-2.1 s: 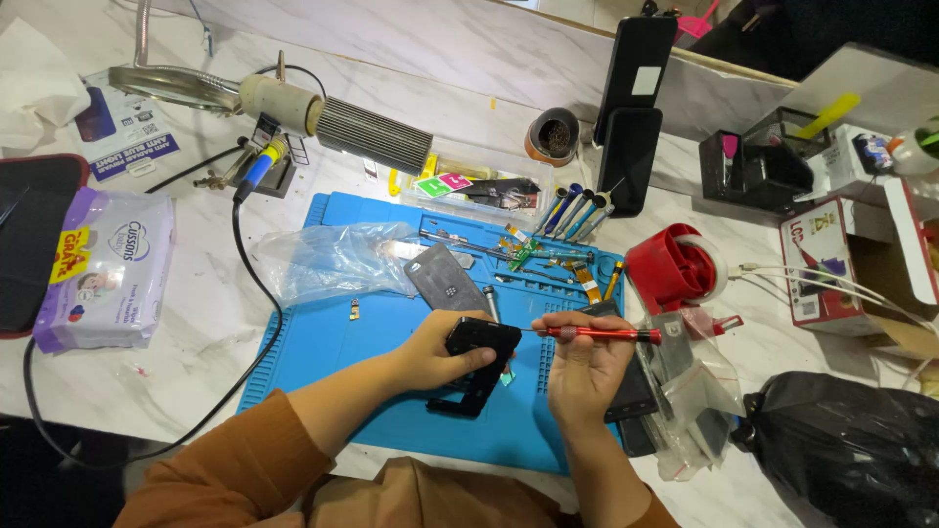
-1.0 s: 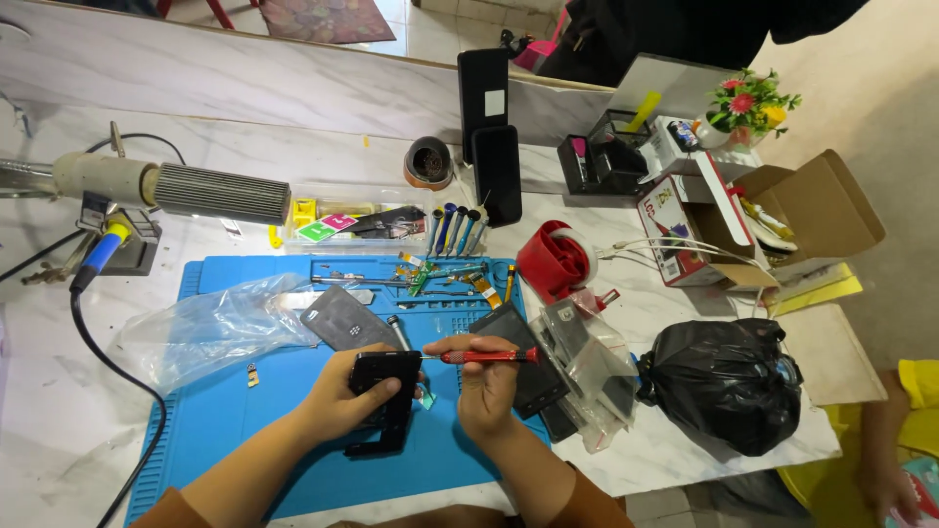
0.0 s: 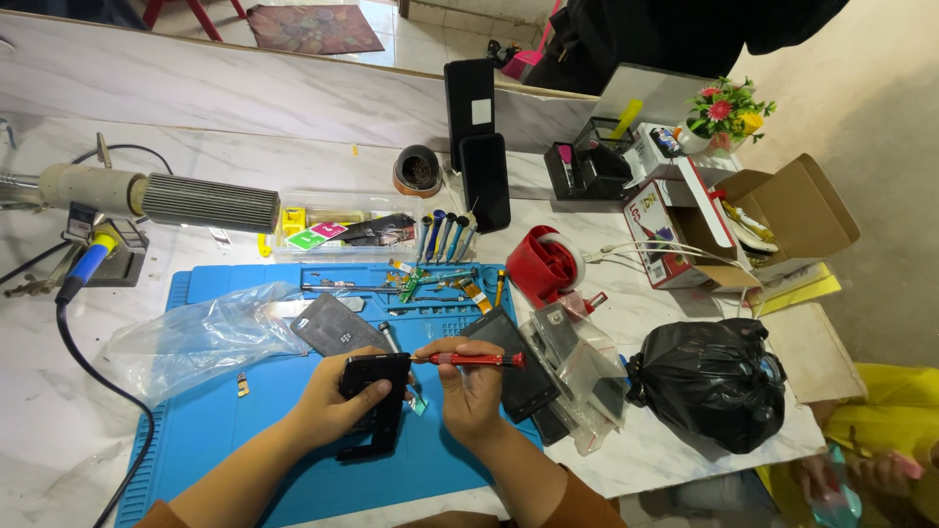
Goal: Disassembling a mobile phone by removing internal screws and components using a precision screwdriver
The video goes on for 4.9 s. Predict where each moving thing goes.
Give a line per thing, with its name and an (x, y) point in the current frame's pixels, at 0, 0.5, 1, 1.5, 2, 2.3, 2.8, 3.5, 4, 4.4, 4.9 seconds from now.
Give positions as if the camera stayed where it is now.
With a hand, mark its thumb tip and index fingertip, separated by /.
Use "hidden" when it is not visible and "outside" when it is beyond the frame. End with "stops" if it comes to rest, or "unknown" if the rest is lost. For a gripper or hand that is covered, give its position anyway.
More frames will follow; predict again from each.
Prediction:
red precision screwdriver: (469, 359) (466, 351) (459, 334) (456, 336) (461, 360) (462, 363) (464, 374) (465, 359) (461, 338) (457, 336) (446, 346)
black phone body: (371, 397) (371, 398) (369, 408) (365, 409) (363, 408) (363, 407) (365, 407) (375, 412) stops
left hand: (391, 384)/(406, 376) (391, 388)/(405, 380) (390, 397)/(394, 393) (386, 399)/(397, 392) (381, 393)/(394, 384) (382, 395)/(393, 384) (382, 397)/(393, 382) (384, 410)/(402, 388) stops
right hand: (445, 365)/(458, 350) (444, 360)/(449, 346) (445, 347)/(443, 335) (443, 348)/(442, 334) (436, 371)/(445, 354) (437, 373)/(446, 355) (437, 379)/(449, 365) (440, 375)/(432, 365) (445, 361)/(432, 351) (445, 358)/(430, 347) (432, 367)/(421, 357)

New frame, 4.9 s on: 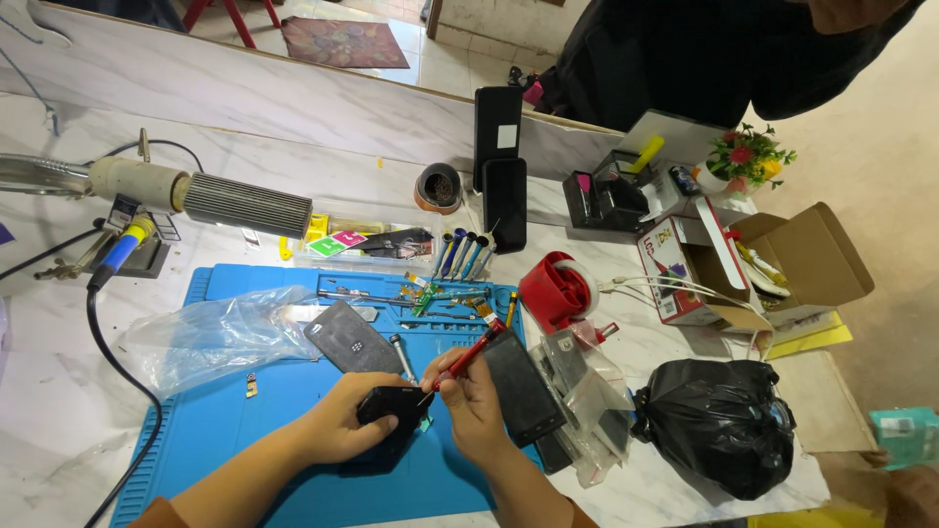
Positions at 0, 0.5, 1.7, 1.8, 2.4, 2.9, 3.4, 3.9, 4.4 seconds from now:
red precision screwdriver: (464, 359) (491, 371) (482, 371) (480, 370) (484, 361) (476, 345) (473, 370) (463, 391) (460, 353)
left hand: (397, 417)/(416, 402) (392, 400)/(401, 398) (389, 403)/(401, 396) (390, 402)/(401, 399) (399, 404)/(403, 402) (399, 405)/(413, 392) (399, 409)/(412, 403) (401, 415)/(410, 415) (402, 427)/(388, 434)
right hand: (448, 379)/(438, 369) (465, 374)/(466, 363) (453, 378)/(455, 365) (451, 378)/(453, 365) (457, 373)/(455, 364) (462, 358)/(458, 356) (442, 375)/(451, 364) (427, 390)/(438, 378) (441, 360)/(445, 357)

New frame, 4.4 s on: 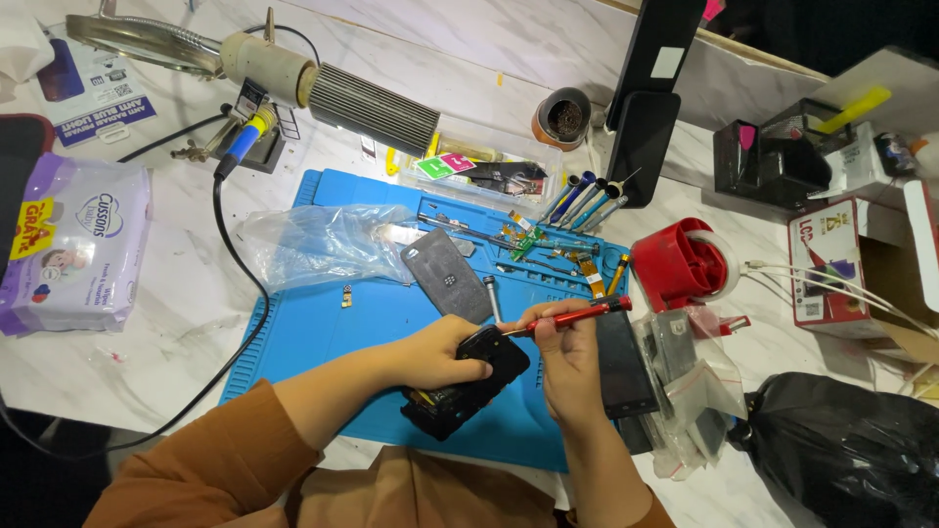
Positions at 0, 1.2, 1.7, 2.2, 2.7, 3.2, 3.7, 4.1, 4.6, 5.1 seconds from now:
red precision screwdriver: (568, 317) (516, 338) (517, 350) (524, 362) (548, 375) (608, 369) (585, 374) (578, 384) (568, 392) (580, 371)
black phone body: (465, 378) (458, 337) (458, 345) (458, 347) (463, 350) (466, 358) (466, 360) (466, 363) stops
black plastic inner phone frame: (478, 389) (475, 348) (475, 357) (476, 358) (481, 360) (482, 368) (483, 370) (483, 372) stops
phone battery with yellow stripe: (436, 392) (446, 351) (445, 356) (443, 360) (445, 366) (450, 371) (450, 373) (450, 375) (444, 379) (438, 381)
left hand: (490, 379)/(474, 382) (430, 300)/(492, 303) (426, 300)/(491, 313) (428, 289)/(493, 314) (448, 293)/(493, 332) (455, 308)/(498, 348) (457, 311)/(500, 346) (460, 318)/(496, 350) (464, 314)/(460, 353) (469, 308)/(493, 370)
right hand: (545, 320)/(549, 317) (499, 344)/(484, 356) (499, 354)/(482, 367) (500, 365)/(486, 378) (528, 357)/(509, 354) (578, 352)/(586, 344) (550, 368)/(563, 353) (538, 376)/(557, 361) (526, 373)/(544, 362) (540, 363)/(554, 352)

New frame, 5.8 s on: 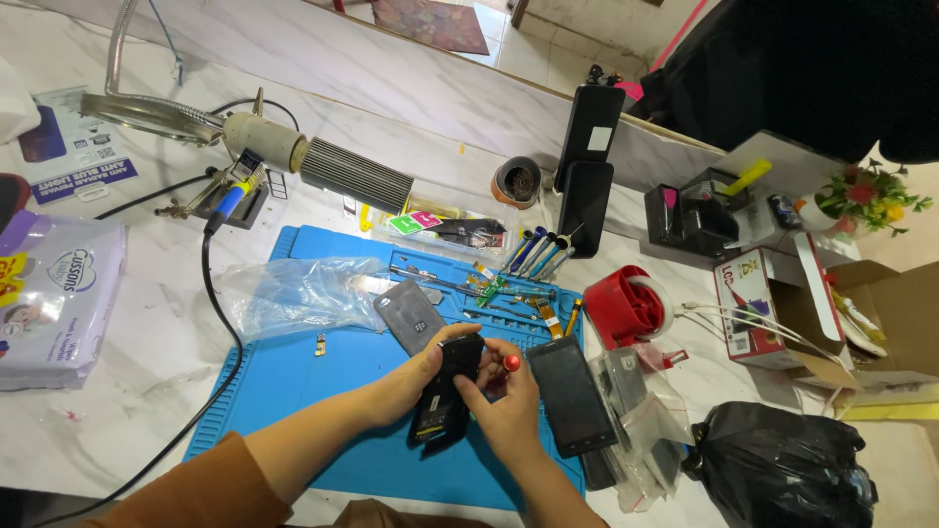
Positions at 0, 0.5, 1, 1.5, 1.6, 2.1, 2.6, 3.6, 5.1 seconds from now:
red precision screwdriver: (509, 365) (520, 357) (513, 351) (495, 395) (504, 400) (509, 413) (486, 422) (491, 420) (518, 378)
black phone body: (445, 389) (439, 390) (440, 392) (428, 412) (426, 410) (430, 421) (432, 401) (436, 417) (422, 385)
black plastic inner phone frame: (459, 393) (462, 401) (457, 398) (448, 418) (450, 420) (447, 428) (449, 413) (451, 424) (441, 389)
phone battery with yellow stripe: (434, 412) (422, 412) (421, 416) (410, 427) (407, 427) (409, 437) (417, 427) (415, 432) (405, 399)
left hand: (436, 349)/(483, 331) (437, 353)/(484, 344) (444, 345)/(485, 347) (459, 378)/(479, 379) (459, 377)/(474, 392) (451, 370)/(480, 396) (444, 367)/(471, 361) (462, 375)/(488, 381) (413, 301)/(470, 361)
right hand: (459, 378)/(484, 344) (486, 363)/(490, 358) (481, 359)/(487, 358) (472, 376)/(492, 389) (479, 378)/(494, 393) (482, 385)/(496, 400) (452, 391)/(478, 352) (452, 394)/(484, 389) (506, 375)/(502, 372)

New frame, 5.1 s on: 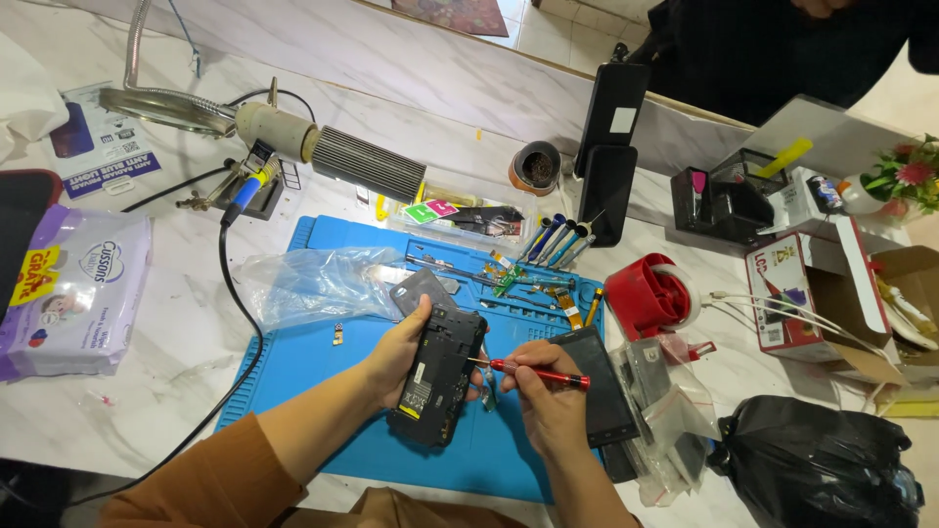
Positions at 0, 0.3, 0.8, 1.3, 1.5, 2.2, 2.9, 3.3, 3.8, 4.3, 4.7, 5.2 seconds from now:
red precision screwdriver: (534, 371) (532, 376) (536, 374) (534, 355) (531, 364) (537, 355) (530, 370) (515, 370) (535, 359) (511, 374) stops
black plastic inner phone frame: (456, 381) (456, 386) (465, 388) (471, 387) (473, 387) (470, 392) (462, 409) (454, 413) (456, 392) (461, 379) (462, 384) (464, 386)
left hand: (428, 292)/(486, 353) (432, 296)/(493, 348) (436, 301)/(494, 346) (438, 305)/(489, 331) (436, 304)/(486, 329) (439, 340)/(495, 349) (426, 333)/(493, 355) (425, 335)/(493, 366) (421, 325)/(491, 340) (420, 325)/(480, 320) (427, 331)/(486, 336) (431, 324)/(485, 334)
right hand: (522, 368)/(518, 365) (517, 375)/(514, 368) (520, 371)/(515, 365) (520, 348)/(514, 347) (514, 358)/(509, 353) (520, 354)/(530, 355) (523, 354)/(522, 368) (519, 356)/(522, 372) (549, 344)/(536, 356) (486, 369)/(473, 362) (478, 373)/(490, 386) (480, 371)/(484, 382)

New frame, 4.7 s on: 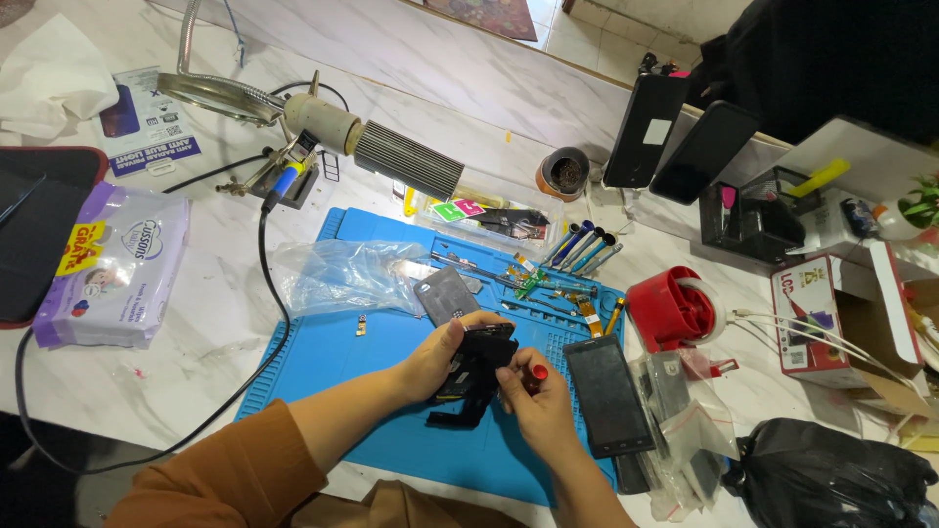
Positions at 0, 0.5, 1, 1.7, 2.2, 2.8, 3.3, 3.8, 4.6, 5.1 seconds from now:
red precision screwdriver: (536, 377) (537, 373) (536, 365) (539, 360) (532, 370) (525, 384) (520, 399) (537, 399) (550, 368) (556, 359)
black plastic inner phone frame: (484, 380) (486, 382) (489, 378) (499, 378) (490, 384) (467, 391) (459, 393) (476, 403) (505, 385) (499, 371)
phone battery with yellow stripe: (453, 386) (453, 391) (403, 422) (390, 450) stops
left hand: (456, 324)/(510, 334) (458, 318)/(509, 332) (455, 297)/(508, 315) (488, 335)/(512, 308) (491, 344)/(513, 306) (486, 365)/(525, 323) (467, 329)/(530, 337) (472, 332)/(528, 334) (483, 327)/(522, 320) (485, 326)/(521, 318)
right hand: (499, 370)/(511, 384) (502, 369)/(505, 380) (508, 357)/(512, 362) (518, 357)/(528, 354) (509, 370)/(509, 364) (486, 387)/(498, 406) (478, 398)/(477, 400) (500, 396)/(499, 404) (523, 372)/(533, 381) (531, 355)/(536, 355)

